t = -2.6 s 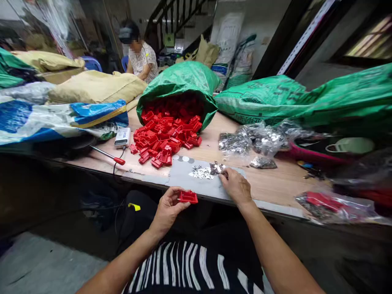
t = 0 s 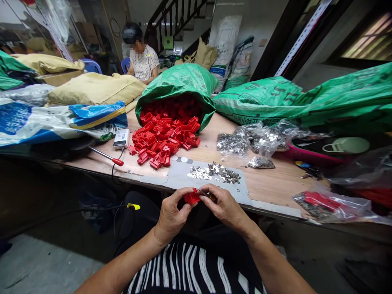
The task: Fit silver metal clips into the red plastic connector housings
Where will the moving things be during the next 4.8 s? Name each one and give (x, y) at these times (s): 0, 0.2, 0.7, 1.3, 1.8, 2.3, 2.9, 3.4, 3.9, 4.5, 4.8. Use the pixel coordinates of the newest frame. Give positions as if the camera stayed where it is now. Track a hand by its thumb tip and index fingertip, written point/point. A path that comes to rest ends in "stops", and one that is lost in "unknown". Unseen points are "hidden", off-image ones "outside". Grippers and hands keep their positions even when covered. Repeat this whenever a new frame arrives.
left hand: (194, 203)/(195, 190) (193, 203)/(194, 190) (192, 203)/(192, 190) (189, 200)/(192, 188) (186, 199)/(191, 187) (187, 198)/(188, 186) (189, 199)/(188, 187) (191, 203)/(191, 190) (193, 202)/(190, 191) (193, 206)/(190, 194) (193, 206)/(191, 193)
right hand: (201, 196)/(198, 195) (200, 196)/(200, 197) (201, 194)/(202, 197) (198, 192)/(201, 196) (197, 190)/(198, 195) (196, 189)/(199, 194) (198, 191)/(200, 193) (196, 193)/(199, 194) (197, 195)/(200, 196) (198, 197)/(203, 200) (196, 198)/(202, 202)

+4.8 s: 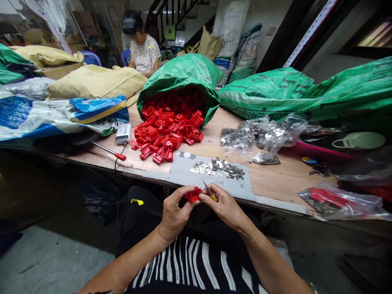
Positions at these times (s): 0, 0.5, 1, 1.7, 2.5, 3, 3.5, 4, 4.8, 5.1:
red plastic connector housing: (194, 195) (195, 201) (190, 192) (191, 196) (192, 197) (193, 197) (195, 200) (198, 205) (185, 188) (184, 187)
left hand: (197, 201)/(195, 189) (191, 202)/(202, 194) (194, 198)/(191, 186) (194, 201)/(193, 188) (195, 203)/(194, 190) (196, 203)/(195, 190) (201, 207)/(198, 194) (203, 212)/(198, 199) (186, 190)/(183, 179) (186, 188)/(183, 178)
right hand: (200, 193)/(206, 197) (198, 195)/(203, 198) (198, 191)/(201, 195) (201, 194)/(200, 196) (200, 196)/(200, 201) (202, 194)/(205, 197) (199, 199)/(206, 198) (205, 207)/(207, 203) (204, 169)/(204, 170) (204, 169)/(204, 170)

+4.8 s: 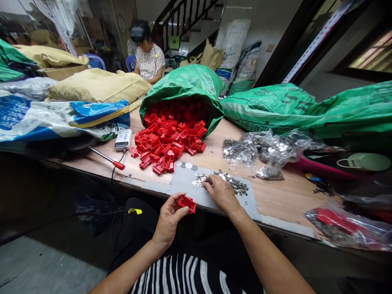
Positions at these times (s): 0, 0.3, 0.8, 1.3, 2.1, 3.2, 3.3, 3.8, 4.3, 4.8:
red plastic connector housing: (187, 204) (186, 204) (188, 200) (197, 204) (196, 204) (195, 203) (192, 200) (188, 193) stops
small yellow-handled screwdriver: hidden hidden (216, 186) (213, 205) (212, 211) (213, 207) (211, 204) (203, 201) (202, 201) (196, 199)
left hand: (188, 207)/(184, 193) (188, 205)/(184, 193) (190, 204)/(186, 188) (201, 212)/(201, 196) (197, 204)/(195, 191) (200, 210)/(196, 189) (198, 207)/(196, 188) (191, 199)/(196, 189) stops
right hand: (206, 182)/(206, 183) (206, 182)/(206, 183) (206, 187)/(205, 187) (201, 210)/(205, 206) (203, 215)/(202, 212) (207, 210)/(204, 202) (208, 207)/(202, 200) (201, 201)/(197, 198) (201, 201)/(196, 200) (198, 200)/(195, 201)

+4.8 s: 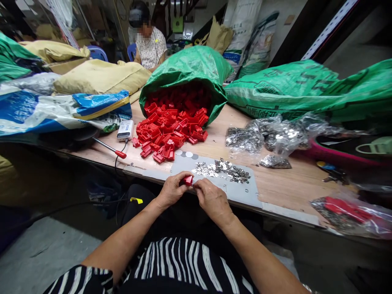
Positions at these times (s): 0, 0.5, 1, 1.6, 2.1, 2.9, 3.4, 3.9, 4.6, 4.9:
red plastic connector housing: (188, 180) (182, 184) (185, 189) (188, 193) (182, 198) hidden hidden hidden hidden hidden
red plastic connector housing: hidden hidden hidden hidden hidden hidden (184, 193) (189, 204) (190, 205) (192, 198)
small yellow-handled screwdriver: (195, 186) (204, 191) (198, 190) hidden hidden hidden hidden hidden (235, 182) (236, 181)
left hand: (191, 186)/(194, 177) (190, 186)/(186, 176) (181, 182)/(184, 183) (184, 185)/(184, 188) (189, 206)/(188, 195) (187, 204)/(186, 195) (189, 201)/(186, 184) (191, 208)/(196, 197) (194, 210)/(192, 199) (195, 204)/(193, 192)
right hand: (197, 187)/(194, 188) (202, 193)/(198, 186) (194, 193)/(187, 183) (196, 189)/(188, 189) (180, 179)/(176, 175) (170, 167)/(166, 161) unknown

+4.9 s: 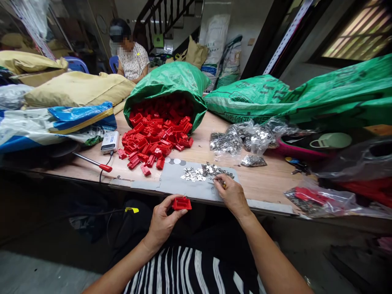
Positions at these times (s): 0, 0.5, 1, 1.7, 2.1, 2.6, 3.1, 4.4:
red plastic connector housing: (182, 203) (188, 202) (189, 207) (188, 204) (187, 204) (187, 204) (187, 205) (184, 202)
small yellow-handled screwdriver: (221, 182) (209, 202) (206, 205) (204, 203) (203, 203) (203, 203) (203, 204) (201, 201)
left hand: (186, 209)/(183, 197) (192, 207)/(190, 194) (192, 211)/(193, 199) (194, 209)/(190, 196) (193, 210)/(190, 196) (192, 208)/(189, 196) (191, 210)/(191, 198) (188, 207)/(186, 194)
right hand: (216, 180)/(214, 181) (201, 202)/(198, 202) (200, 205)/(196, 207) (200, 204)/(196, 204) (198, 204)/(194, 205) (199, 203)/(195, 205) (197, 205)/(194, 207) (195, 200)/(198, 206)

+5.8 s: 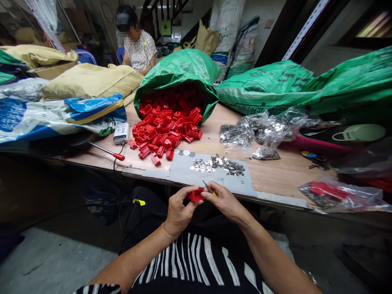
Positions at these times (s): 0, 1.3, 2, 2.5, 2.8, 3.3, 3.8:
red plastic connector housing: (196, 195) (194, 195) (186, 187) (188, 185) (190, 183) (195, 184) (192, 179)
small yellow-handled screwdriver: (211, 190) (207, 191) (216, 169) (219, 170) (212, 178) (211, 188) (213, 181)
left hand: (201, 200)/(199, 188) (198, 201)/(197, 189) (190, 191)/(187, 181) (189, 186)/(187, 173) (191, 181)/(190, 170) (199, 183)/(198, 171) (198, 183)/(194, 170)
right hand: (201, 191)/(208, 195) (199, 195)/(205, 193) (210, 169)/(212, 170) (213, 169)/(214, 169) (203, 180)/(203, 180) (202, 192)/(201, 192) (209, 184)/(202, 179)

